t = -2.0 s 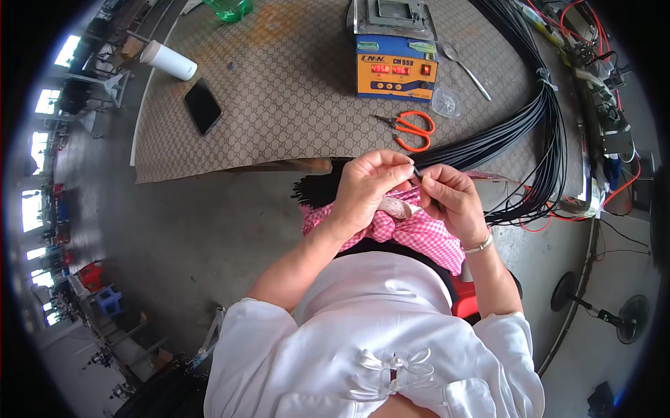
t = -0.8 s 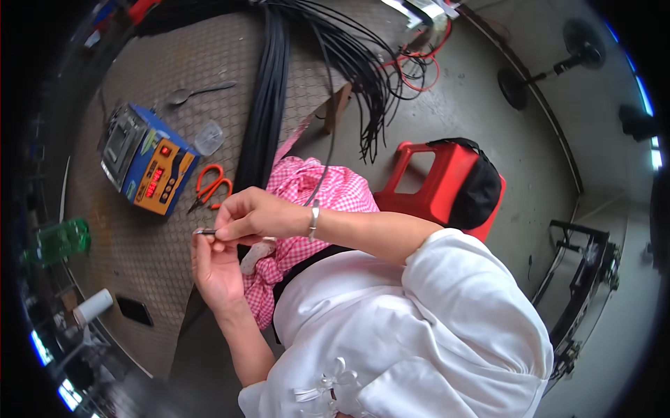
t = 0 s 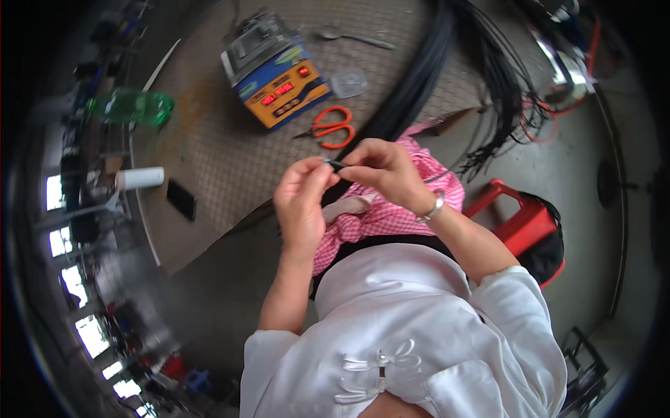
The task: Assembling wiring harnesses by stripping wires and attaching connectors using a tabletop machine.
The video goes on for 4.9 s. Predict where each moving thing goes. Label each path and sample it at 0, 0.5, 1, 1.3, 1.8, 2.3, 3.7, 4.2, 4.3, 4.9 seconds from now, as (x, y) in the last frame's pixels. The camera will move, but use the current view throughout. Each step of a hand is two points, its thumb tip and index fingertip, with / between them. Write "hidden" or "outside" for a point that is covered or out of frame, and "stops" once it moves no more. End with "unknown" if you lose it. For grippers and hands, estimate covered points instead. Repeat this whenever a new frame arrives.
black cable with stripped end: (337, 165) (332, 170) (336, 156) (343, 152) (344, 148) (333, 155) (320, 166) stops
left hand: (322, 167)/(320, 158) (315, 174)/(314, 167) (288, 177)/(286, 167) (186, 207)/(180, 205) (193, 197)/(180, 200) (325, 170)/(326, 163) (303, 171)/(306, 166) (301, 169)/(304, 164) (303, 169)/(305, 163) (292, 168)/(304, 170)
right hand: (348, 172)/(348, 165) (342, 178)/(344, 171) (343, 163)/(344, 158) (351, 160)/(350, 153) (350, 154)/(351, 149) (339, 154)/(339, 152) (330, 171)/(336, 173) (330, 167)/(334, 171) (332, 167)/(336, 173) (331, 171)/(334, 177)

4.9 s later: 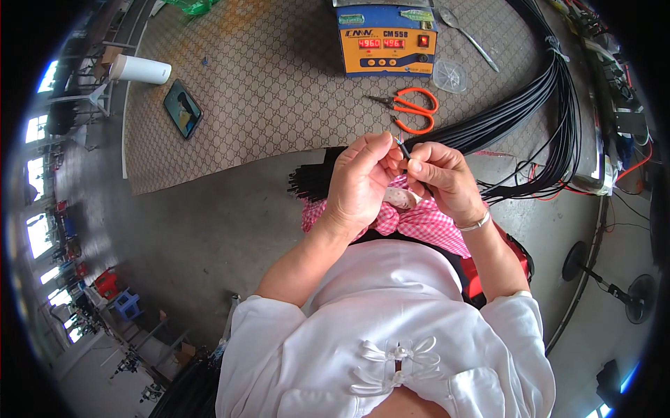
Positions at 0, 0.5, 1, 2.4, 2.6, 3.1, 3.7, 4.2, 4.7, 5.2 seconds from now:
black cable with stripped end: (404, 150) (404, 151) (405, 151) (406, 153) (407, 155) (406, 158) (414, 156) (473, 85) (463, 81) (470, 79)
left hand: (380, 136)/(391, 144) (377, 136)/(389, 146) (380, 139)/(391, 141) (376, 138)/(389, 143) (376, 131)/(391, 144) (380, 137)/(390, 149) (385, 135)/(402, 145) (380, 144)/(389, 146) (374, 150)/(382, 153) unknown
right hand: (417, 160)/(413, 166) (416, 161)/(414, 167) (413, 162)/(412, 167) (410, 162)/(412, 159) (412, 165)/(412, 160) (411, 168)/(412, 161) (418, 163)/(417, 158) (482, 93)/(482, 88) (474, 81)/(473, 82) (479, 82)/(480, 80)

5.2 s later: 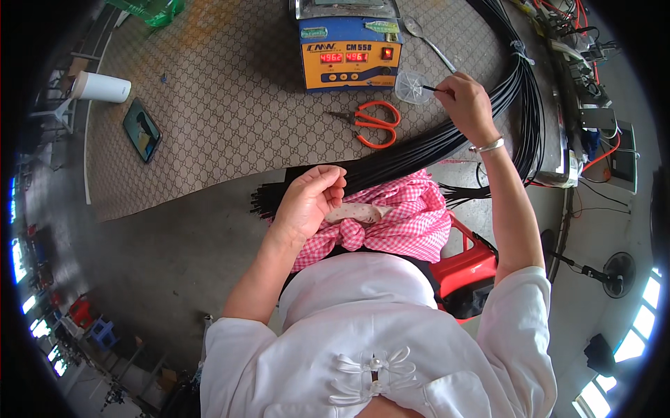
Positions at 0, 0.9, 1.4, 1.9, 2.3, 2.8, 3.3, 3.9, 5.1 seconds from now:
black cable with stripped end: (432, 89) (425, 92) (402, 103) (401, 104) (396, 105) (392, 106) (387, 105) (389, 18) outside
right hand: (441, 92)/(442, 89) (431, 98)/(434, 97) (413, 110)/(412, 107) (411, 108)/(408, 109) (409, 109)/(407, 111) (405, 109)/(404, 111) (401, 109)/(398, 109) (402, 24)/(401, 18) outside

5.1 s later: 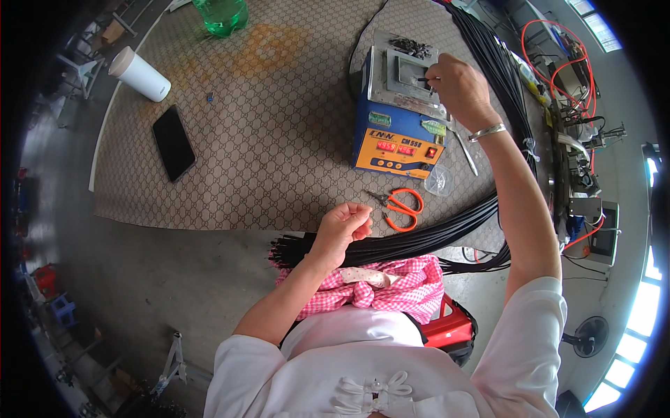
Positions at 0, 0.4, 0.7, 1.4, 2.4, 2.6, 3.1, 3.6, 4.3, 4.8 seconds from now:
black cable with stripped end: (425, 79) (426, 80) (425, 79) (428, 76) (421, 77) (420, 77) (441, 87) (439, 118) (417, 151) (419, 128)
left hand: (366, 210)/(369, 213) (366, 209)/(368, 212) (366, 210)/(369, 213) (365, 210)/(368, 212) (364, 209)/(367, 212) (365, 210)/(367, 214) (368, 205)/(372, 205) (377, 174)/(382, 173) (379, 142)/(399, 153) (374, 148)/(392, 153)
right hand: (437, 75)/(434, 77) (437, 77)/(436, 76) (439, 77)/(434, 76) (438, 73)/(435, 73) (429, 71)/(435, 76) (431, 70)/(434, 76) (447, 86)/(441, 87) (447, 121)/(441, 117) (426, 153)/(422, 144) (433, 132)/(424, 127)

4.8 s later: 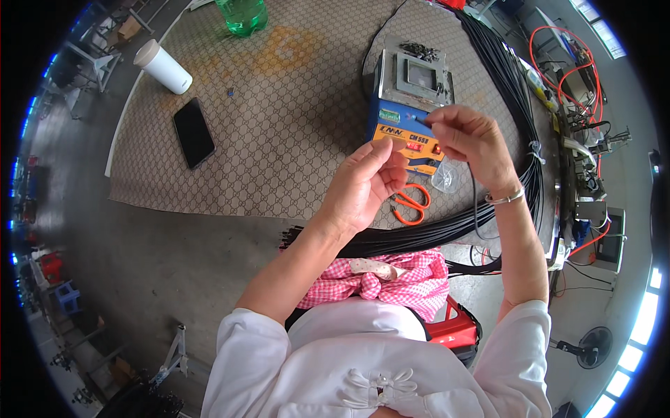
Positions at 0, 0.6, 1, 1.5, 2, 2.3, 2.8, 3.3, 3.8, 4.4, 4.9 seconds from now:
black cable with stripped end: (425, 123) (433, 79) (427, 82) (431, 80) (421, 132) (413, 156) (400, 167) (427, 239) (395, 227) (395, 245) (395, 244)
orange-handled scissors: (407, 202) (407, 202) (407, 202) (407, 202) (407, 202) (407, 202) (407, 202) (407, 202) (411, 206) (404, 203) (425, 226)
left hand: (384, 140)/(400, 146) (369, 174)/(378, 177) unknown
right hand: (438, 127)/(430, 123) (445, 75)/(444, 76) (440, 77)/(441, 81) (440, 77)/(444, 83) (433, 141)/(428, 136) (422, 167)/(419, 158) (411, 182)/(410, 176) (419, 191)/(416, 186) (412, 205)/(412, 197) (407, 202)/(403, 185) (426, 221)/(418, 205)

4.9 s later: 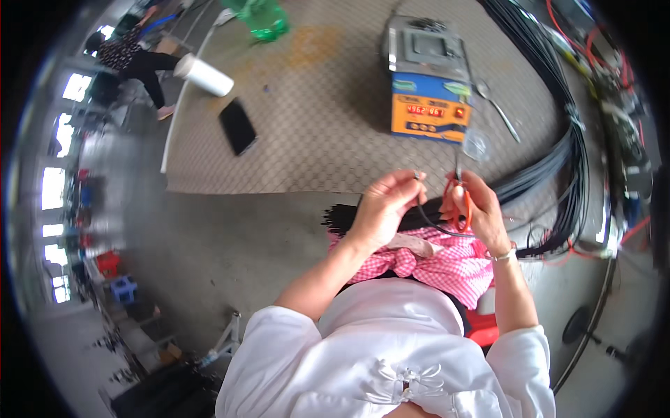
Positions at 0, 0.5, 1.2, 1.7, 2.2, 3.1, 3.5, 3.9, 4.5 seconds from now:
orange-handled scissors: (457, 195) (462, 211) (456, 209) (454, 207) (453, 206) (450, 206) (451, 206) (450, 206) (433, 192)
right hand: (455, 188)/(449, 175) (460, 206)/(438, 207) (446, 197)/(436, 215) (441, 196)/(444, 219) (442, 194)/(437, 215) (437, 196)/(439, 217) (438, 194)/(437, 217) (437, 196)/(436, 217) (437, 190)/(441, 182)

